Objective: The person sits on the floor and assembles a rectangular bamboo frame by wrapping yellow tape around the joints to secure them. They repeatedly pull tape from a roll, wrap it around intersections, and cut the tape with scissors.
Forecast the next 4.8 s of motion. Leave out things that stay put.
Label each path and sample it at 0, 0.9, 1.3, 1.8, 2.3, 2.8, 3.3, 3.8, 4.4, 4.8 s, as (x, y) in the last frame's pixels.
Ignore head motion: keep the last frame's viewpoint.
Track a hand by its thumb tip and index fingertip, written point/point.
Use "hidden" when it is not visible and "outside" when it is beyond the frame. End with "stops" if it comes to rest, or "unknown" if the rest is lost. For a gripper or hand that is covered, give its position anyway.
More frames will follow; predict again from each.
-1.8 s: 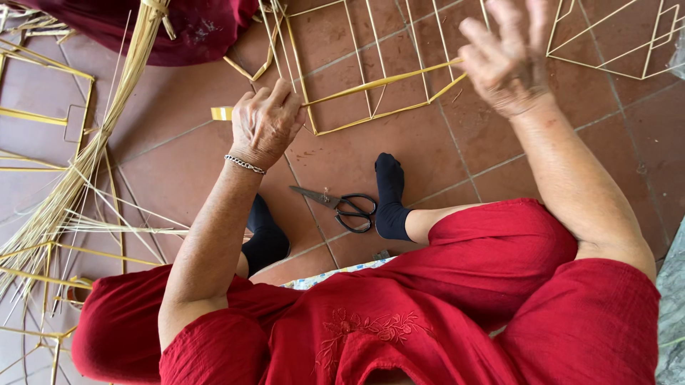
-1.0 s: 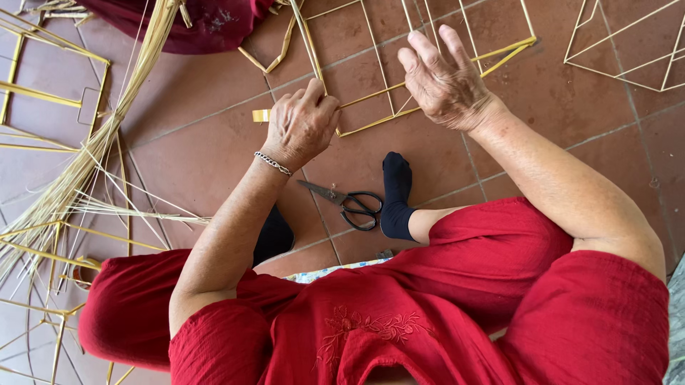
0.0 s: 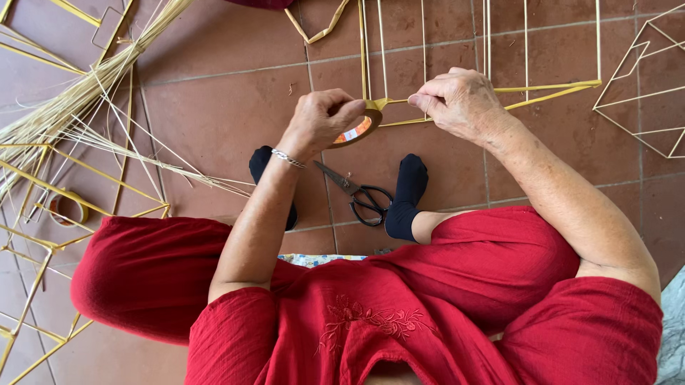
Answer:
house-shaped bamboo frame: (476, 53) (452, 17) (421, 30) (419, 53) (426, 58) (422, 58) (419, 57) (429, 43) (461, 47) (457, 38)
yellow tape roll with orange label: (351, 122) (441, 55) (487, 99) (393, 104) (294, 116) (260, 114) (257, 101) (293, 91) (301, 94) (313, 109)
left hand: (361, 107)/(356, 108) (408, 82)/(412, 74) (479, 83)/(479, 92) (398, 84)/(388, 102) (325, 99)/(289, 104) (328, 101)/(334, 91) (337, 103)/(325, 97) (362, 98)/(368, 86) (372, 102)/(366, 96) (399, 109)/(379, 100)
right hand: (413, 103)/(420, 100) (551, 4)/(539, 27) (543, 70)/(521, 84) (514, 86)/(514, 86) (517, 84)/(517, 86) (506, 80)/(525, 67) (475, 87)/(494, 81) (516, 69)/(524, 49) (434, 112)/(431, 93) (357, 204)/(364, 189)

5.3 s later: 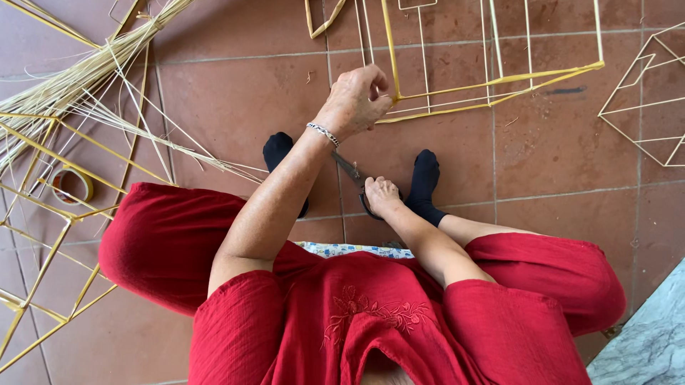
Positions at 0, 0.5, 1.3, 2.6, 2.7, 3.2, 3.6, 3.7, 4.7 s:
house-shaped bamboo frame: (482, 51) (481, 55) (479, 51) (454, 46) (459, 45) (509, 51) (529, 47) (522, 43) (471, 47)
yellow tape roll with orange label: (364, 107) (374, 109) (364, 114) (384, 96) (393, 95) (500, 51) (521, 36) (510, 28) (480, 126)
black scissors: (362, 184) (406, 200) (416, 144) (364, 166) (377, 164) stops
left hand: (388, 99)/(381, 89) (389, 101)/(385, 98) (393, 87)/(389, 87) (397, 90)/(389, 88) (407, 93)/(399, 90) (529, 2)/(524, 2) outside outside (482, 127)/(487, 120)
right hand: (374, 197)/(373, 186) (416, 214)/(403, 198) (421, 146)/(408, 150) (352, 174)/(355, 160) (361, 153)/(368, 145) (377, 141)/(396, 124) (455, 118)/(451, 134) (488, 113)/(478, 129) (523, 130)/(521, 124)

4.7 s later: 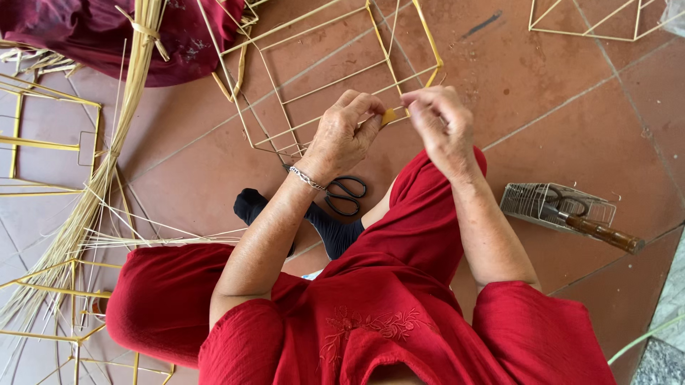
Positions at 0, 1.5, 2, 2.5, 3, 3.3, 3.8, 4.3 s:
house-shaped bamboo frame: (326, 64) (324, 66) (351, 81) (342, 82) (340, 81) (329, 81) (320, 84) (324, 71)
yellow tape roll with orange label: (377, 120) (361, 132) (265, 179) (247, 157) (223, 167) (207, 173) (255, 179) (248, 183)
left hand: (378, 120)/(381, 112) (360, 137)/(360, 133) (265, 159)/(257, 171) (270, 142)/(247, 156) (269, 145)/(267, 140) (271, 141)/(260, 146) (307, 160)/(307, 159) (309, 157)/(297, 159)
right hand: (416, 104)/(412, 99) (440, 71)/(458, 58) (455, 67)/(467, 66) (453, 68)/(466, 67) (437, 83)/(434, 81) (426, 81)/(433, 78) (422, 57)/(422, 60) (342, 113)/(343, 112)

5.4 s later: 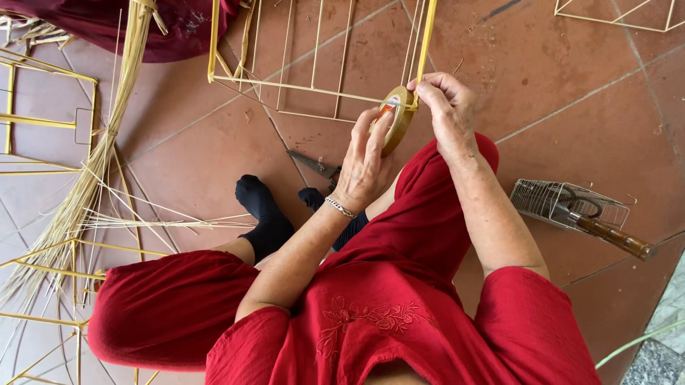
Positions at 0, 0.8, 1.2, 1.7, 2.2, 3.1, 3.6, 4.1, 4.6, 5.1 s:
house-shaped bamboo frame: (321, 51) (326, 56) (344, 45) (365, 46) (360, 39) (352, 36) (365, 37) (383, 34) (383, 27) (384, 37)
yellow tape roll with orange label: (393, 121) (382, 132) (362, 107) (256, 123) (230, 114) (189, 101) (219, 108) (257, 127) (270, 141) (297, 137)
left hand: (388, 154)/(388, 115) (403, 173)/(382, 158) (378, 127)/(363, 119) (246, 107)/(251, 112) (258, 80)/(227, 91) (273, 89)/(258, 87) (295, 97)/(288, 91) (335, 117)/(324, 115) (335, 127)/(321, 85) (286, 140)/(294, 134)
right hand: (424, 84)/(416, 86) (429, 83)/(424, 85) (450, 77)/(454, 72) (471, 65)/(475, 61) (475, 63)/(478, 58) (367, 77)/(374, 68) (483, 40)/(485, 35) (399, 76)/(412, 76) (337, 112)/(331, 104) (323, 115)/(329, 114)

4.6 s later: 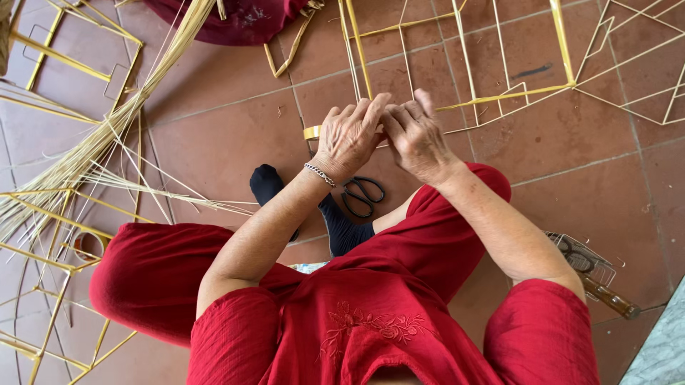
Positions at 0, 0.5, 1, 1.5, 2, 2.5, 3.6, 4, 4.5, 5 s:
house-shaped bamboo frame: (455, 59) (453, 68) (456, 58) (437, 34) (426, 53) (425, 68) (427, 70) (423, 69) (426, 68) (439, 66)
yellow tape roll with orange label: (317, 133) (344, 136) (366, 142) (444, 77) (464, 111) (358, 102) (286, 102) (263, 101) (274, 102) (292, 119)
left hand: (380, 136)/(383, 94) (335, 136)/(340, 132) (363, 127)/(359, 140) (412, 99)/(421, 85) (459, 102)/(456, 104) (357, 73)/(351, 89) (323, 87)/(313, 73) (337, 96)/(329, 92) (350, 105)/(336, 100) (367, 118)/(354, 113)
right hand: (386, 122)/(384, 114) (373, 122)/(379, 122) (375, 110)/(389, 119) (542, 24)/(537, 47) (524, 95)/(518, 99) (520, 99)/(521, 97) (519, 95)/(530, 92) (463, 110)/(471, 103) (510, 105)/(531, 100) (428, 101)/(434, 99)

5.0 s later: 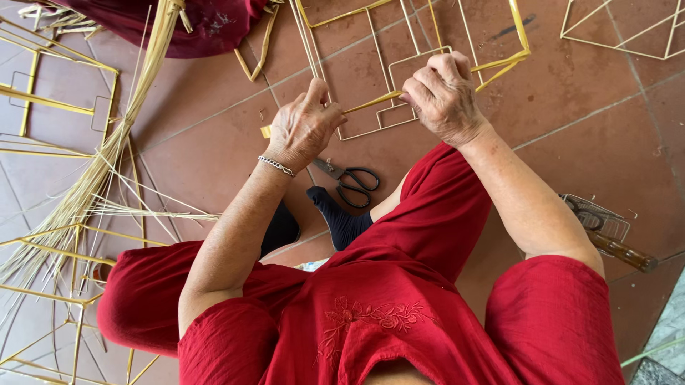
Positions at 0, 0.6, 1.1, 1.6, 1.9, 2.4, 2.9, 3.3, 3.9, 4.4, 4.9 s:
house-shaped bamboo frame: (407, 56) (410, 60) (414, 62) (404, 56) (404, 48) (375, 20) (371, 40) (383, 57) stops
yellow tape roll with orange label: (270, 132) (327, 122) (309, 132) (314, 147) (325, 138) (370, 61) (420, 89) (320, 106) (266, 117) (234, 126) (232, 125)
left hand: (345, 119)/(330, 116) (348, 131)/(334, 116) (305, 135)/(297, 109) (315, 126)/(311, 120) (336, 133)/(316, 122) (334, 83)/(346, 78) (404, 79)/(406, 85) (314, 83)/(315, 98) (287, 106)/(257, 111) (294, 96)/(293, 95) (299, 102)/(290, 100)
right hand: (402, 93)/(407, 90) (385, 103)/(393, 99) (394, 100)/(404, 101) (349, 108)/(349, 101) (325, 110)/(340, 112) outside/(472, 11) (478, 59)/(481, 62) (476, 62)/(492, 42) (480, 59)/(496, 51) (472, 61)/(489, 39) (408, 83)/(414, 78)

